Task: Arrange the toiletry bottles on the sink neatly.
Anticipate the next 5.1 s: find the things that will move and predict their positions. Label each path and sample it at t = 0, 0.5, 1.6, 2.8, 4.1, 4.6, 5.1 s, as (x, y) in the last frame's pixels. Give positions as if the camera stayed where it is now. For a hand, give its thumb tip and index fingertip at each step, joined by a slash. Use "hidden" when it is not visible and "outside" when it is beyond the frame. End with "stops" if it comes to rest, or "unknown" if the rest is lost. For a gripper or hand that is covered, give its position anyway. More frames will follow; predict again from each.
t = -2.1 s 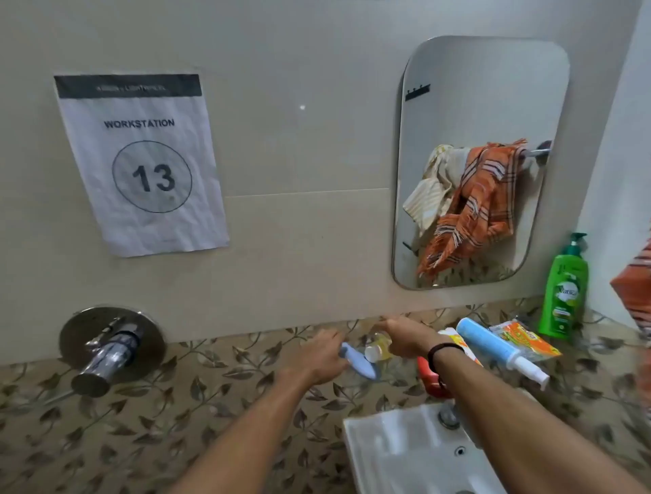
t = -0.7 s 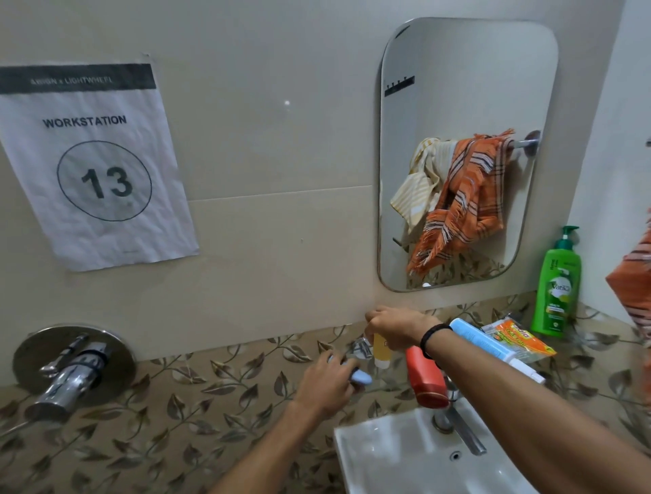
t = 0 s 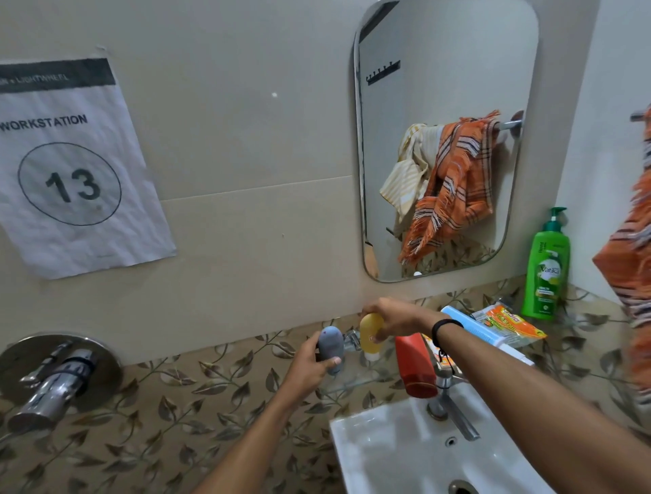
red shampoo bottle: (415, 365) (415, 365) (410, 354) (416, 314) stops
light blue bottle with white pump: (483, 333) (483, 333) (483, 333) (483, 333) (497, 309) (479, 304) (475, 303)
left hand: (338, 364)/(337, 337) (339, 367)/(335, 336) (387, 341)/(398, 324) (427, 364)/(422, 334) (481, 361)/(481, 329) (493, 355)/(484, 326) (490, 350)/(481, 324)
right hand: (376, 341)/(366, 324) (375, 345)/(368, 328) (426, 396)/(407, 375) (423, 299)/(412, 267) (503, 298)/(506, 288) (468, 288)/(479, 283) (470, 305)/(477, 283)

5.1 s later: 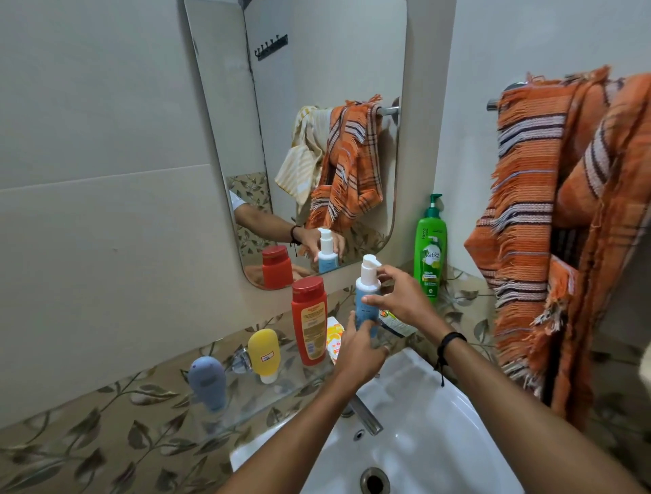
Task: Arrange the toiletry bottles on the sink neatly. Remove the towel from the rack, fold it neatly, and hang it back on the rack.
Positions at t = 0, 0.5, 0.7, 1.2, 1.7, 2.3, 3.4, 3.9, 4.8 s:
orange plaid towel: (559, 239) (559, 239) (559, 239) (559, 239) (559, 239) (559, 239) (559, 239) (554, 249) (635, 269)
left hand: (385, 346)/(376, 318) (384, 348)/(384, 323) (388, 344)/(386, 321) (388, 340)/(382, 319) (387, 338)/(382, 317) (392, 340)/(387, 317) (442, 342)/(450, 320) (535, 221)/(473, 195) (513, 262)/(547, 271)
right hand: (363, 302)/(370, 278) (411, 282)/(427, 268) (406, 278)/(448, 259) (416, 290)/(446, 265) (415, 293)/(446, 268) (412, 294)/(456, 269) (542, 259)/(620, 222) (589, 271)/(595, 266) outside

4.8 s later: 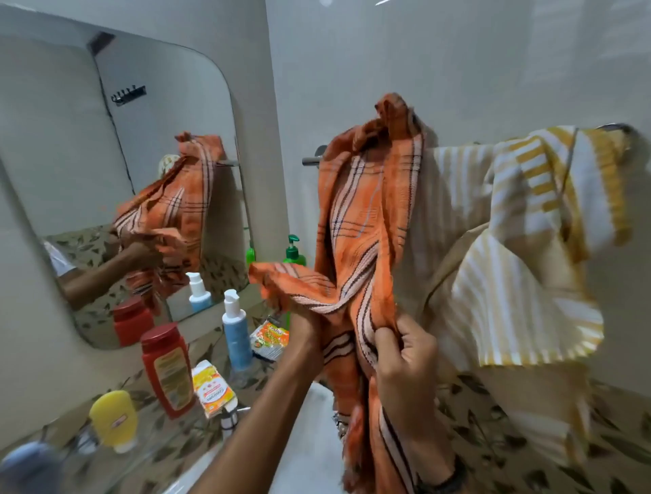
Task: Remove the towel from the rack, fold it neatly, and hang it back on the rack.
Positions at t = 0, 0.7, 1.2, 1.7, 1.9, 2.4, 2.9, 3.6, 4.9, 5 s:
orange plaid towel: (361, 275) outside outside outside outside outside outside outside outside outside
left hand: (320, 280)/(343, 283) (372, 487)/(409, 481) outside outside outside outside outside outside outside outside
right hand: (382, 326)/(372, 339) (564, 451)/(552, 465) outside outside outside outside outside outside outside outside

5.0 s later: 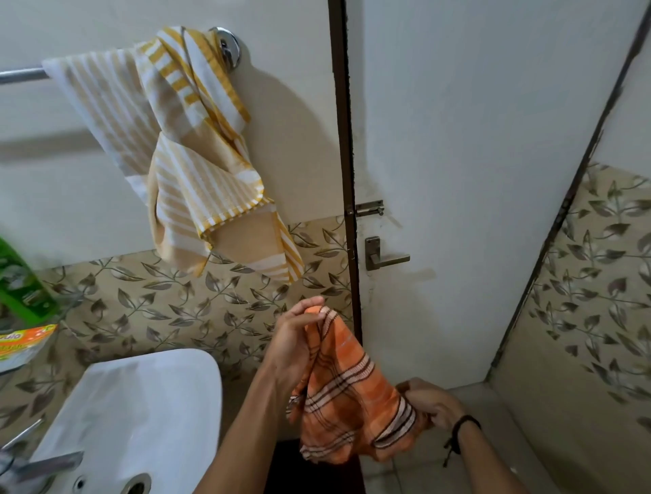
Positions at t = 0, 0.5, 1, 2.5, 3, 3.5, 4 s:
orange plaid towel: (348, 392) (353, 422) (333, 429) (378, 378) (355, 358) (374, 374) (353, 373)
left hand: (327, 319)/(327, 300) (337, 357)/(355, 353) (321, 362)/(343, 366) (363, 323)/(366, 314) (329, 295)/(340, 300) (325, 296)/(329, 287) (314, 288)/(313, 280)
right hand: (397, 409)/(390, 413) (353, 387)/(356, 341) (366, 403)/(341, 371) (364, 319)/(364, 312) (386, 306)/(384, 308) (373, 312)/(380, 311) (404, 293)/(423, 314)

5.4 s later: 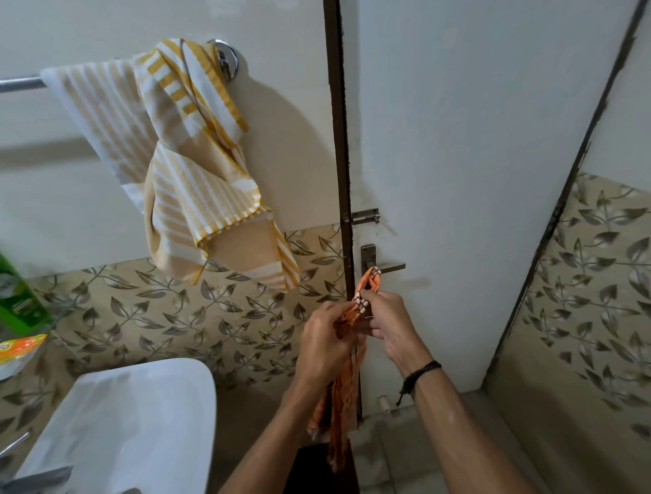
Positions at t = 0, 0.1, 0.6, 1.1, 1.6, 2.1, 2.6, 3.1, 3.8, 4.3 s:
orange plaid towel: (346, 377) (348, 377) (361, 392) (353, 362) (357, 339) (355, 347) (347, 341) (377, 394) (353, 351) (349, 340)
left hand: (358, 331)/(359, 305) (343, 322)/(353, 302) (337, 322)/(344, 308) (320, 293)/(318, 275) (307, 280)/(291, 276) (361, 311)/(351, 289) (330, 293)/(337, 287) (342, 350)/(342, 345) (350, 298)/(353, 287) (334, 284)/(337, 272)
right hand: (362, 296)/(353, 301) (359, 296)/(351, 301) (399, 292)/(393, 290) (374, 291)/(370, 281) (364, 261)/(358, 261) (334, 269)/(326, 262) (360, 350)/(361, 340) (362, 321)/(355, 315) (424, 307)/(415, 321) (384, 398)/(371, 389)

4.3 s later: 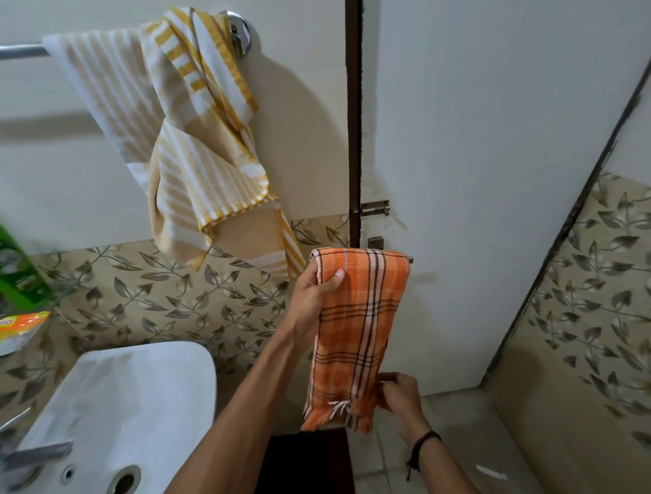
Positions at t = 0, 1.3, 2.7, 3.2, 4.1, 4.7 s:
orange plaid towel: (353, 334) (358, 337) (356, 315) (360, 314) (372, 331) (355, 308)
left hand: (341, 276)/(344, 264) (342, 289)/(333, 274) (312, 236)/(307, 222) (313, 234)/(307, 222) (360, 286)/(353, 261) (312, 240)/(315, 230)
right hand: (384, 393)/(372, 384) (386, 301)/(383, 297) (387, 262)/(395, 258) (393, 251)/(402, 258) (351, 253)/(357, 259) (386, 243)/(380, 236)

